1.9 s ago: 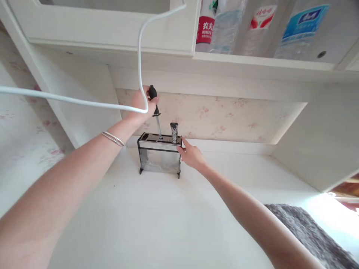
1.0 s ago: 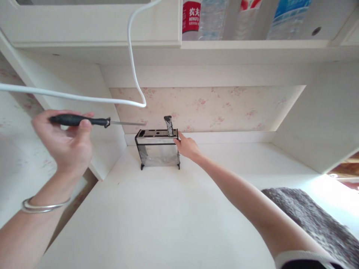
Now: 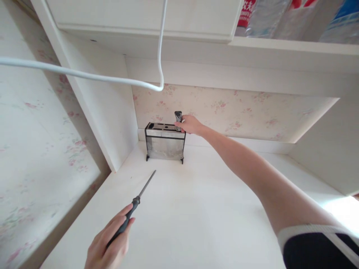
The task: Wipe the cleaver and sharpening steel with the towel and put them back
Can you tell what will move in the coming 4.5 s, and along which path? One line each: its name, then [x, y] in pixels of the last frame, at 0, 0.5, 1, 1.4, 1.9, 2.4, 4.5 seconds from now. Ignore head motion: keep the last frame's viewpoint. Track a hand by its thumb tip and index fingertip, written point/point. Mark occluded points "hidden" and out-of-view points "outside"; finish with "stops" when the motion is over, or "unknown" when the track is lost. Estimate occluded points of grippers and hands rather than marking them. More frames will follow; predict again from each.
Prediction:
sharpening steel with black handle: [137, 199] [134, 204] [137, 203] [139, 200] [130, 202] [126, 204] [126, 202]
steel cleaver with dark handle: [179, 123] [178, 103] [184, 156] [166, 194] [157, 195] [149, 200] [148, 200]
folded gray-brown patterned towel: outside outside outside outside outside outside [283, 235]
left hand: [128, 231]/[133, 220] [124, 228]/[121, 231] [130, 223]/[122, 227] [135, 213]/[131, 213] [124, 218]/[121, 217] [120, 220]/[118, 220] unknown
right hand: [174, 124]/[178, 125] [185, 80]/[188, 85] [195, 174]/[190, 165] [169, 218]/[162, 213] [157, 221]/[153, 221] [156, 230]/[151, 229] [258, 211]/[254, 207]

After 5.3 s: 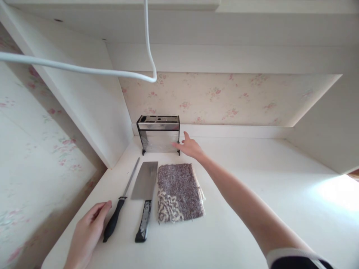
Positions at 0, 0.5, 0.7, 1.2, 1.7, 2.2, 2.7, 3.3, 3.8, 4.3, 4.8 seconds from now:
sharpening steel with black handle: [123, 197] [123, 197] [123, 197] [123, 197] [123, 197] [124, 191] [127, 178] [128, 173] stops
steel cleaver with dark handle: [145, 193] [145, 193] [145, 193] [145, 193] [145, 193] [146, 189] [148, 174] [148, 169] [155, 169] stops
folded gray-brown patterned towel: [179, 192] [179, 192] [179, 192] [179, 192] [178, 191] [174, 189] [170, 177] [170, 171] stops
left hand: [111, 204]/[110, 206] [113, 203]/[112, 207] [114, 204]/[113, 207] [114, 202]/[113, 206] [142, 233]/[133, 208] [141, 224]/[142, 206] [143, 201]/[143, 188] [144, 191]/[141, 180] [191, 187]/[188, 196] [203, 193]/[194, 204] [202, 192]/[194, 203]
right hand: [174, 143]/[186, 132] [168, 139]/[176, 142] [166, 137]/[173, 140] [168, 143]/[176, 142] [182, 226]/[176, 197] [177, 221]/[172, 196] [167, 200]/[167, 181] [169, 196]/[168, 177] [187, 207]/[195, 219] [186, 218]/[189, 222] [186, 218]/[190, 223]

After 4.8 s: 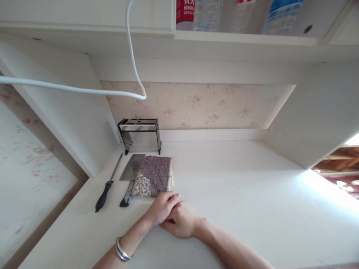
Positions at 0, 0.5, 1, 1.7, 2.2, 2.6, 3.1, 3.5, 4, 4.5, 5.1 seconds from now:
metal knife holder with black frame: [140, 136] [140, 136] [140, 136] [140, 136] [140, 136] [139, 135] [153, 127] [184, 132] [197, 135] stops
left hand: [180, 193]/[172, 205] [179, 193]/[172, 204] [180, 194]/[172, 204] [179, 194]/[170, 203] [121, 138]/[115, 135] [125, 139]/[125, 128] [133, 140]/[136, 121] [163, 146]/[167, 127] [179, 145]/[182, 129] [178, 141]/[179, 130] [119, 194]/[121, 193]
right hand: [165, 221]/[169, 226] [165, 221]/[168, 226] [165, 222]/[167, 225] [164, 218]/[169, 226] [162, 144]/[164, 134] unknown

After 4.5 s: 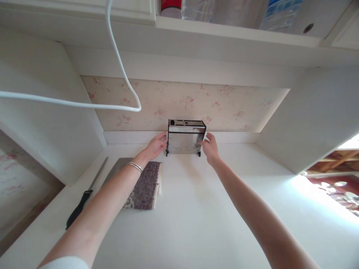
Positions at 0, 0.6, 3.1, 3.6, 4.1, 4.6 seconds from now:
steel cleaver with dark handle: [117, 170] [117, 170] [176, 167] [170, 195] [176, 190] [176, 188]
folded gray-brown patterned towel: [145, 187] [139, 184] [175, 188] [190, 183] [212, 179] [216, 179]
left hand: [167, 146]/[169, 133] [93, 209]/[97, 208] [169, 227]/[174, 222] [162, 230]/[166, 216] [149, 217]/[159, 209] [144, 213]/[154, 204]
right hand: [200, 143]/[206, 133] [143, 177]/[148, 177] [168, 206]/[168, 188] [186, 188]/[188, 180] [208, 179]/[211, 174] [214, 177]/[214, 175]

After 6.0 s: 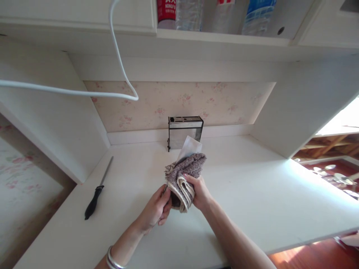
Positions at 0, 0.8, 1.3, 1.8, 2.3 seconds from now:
steel cleaver with dark handle: [187, 152] [185, 191] [190, 172] [191, 174] [194, 175]
folded gray-brown patterned towel: [184, 178] [211, 166] [253, 169] [246, 176] [240, 182]
left hand: [171, 188]/[171, 197] [171, 202]/[171, 211] [186, 193]/[186, 188] [192, 193]/[189, 186] [200, 193]/[196, 190]
right hand: [184, 175]/[184, 172] [212, 162]/[209, 161] [269, 166]/[261, 158] unknown

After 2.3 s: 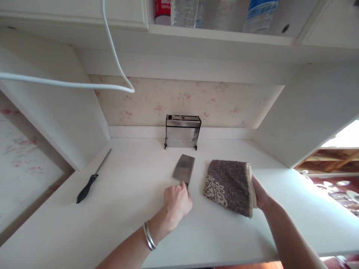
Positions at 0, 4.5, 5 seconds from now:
sharpening steel with black handle: [95, 174] [167, 209] [147, 185]
steel cleaver with dark handle: [183, 173] [176, 178] [176, 178]
folded gray-brown patterned towel: [230, 186] [107, 166] [130, 165]
left hand: [187, 192]/[184, 189] [114, 161]/[123, 159] [118, 158]/[139, 156]
right hand: [244, 169]/[237, 174] [164, 225]/[168, 223] [142, 192]/[142, 191]

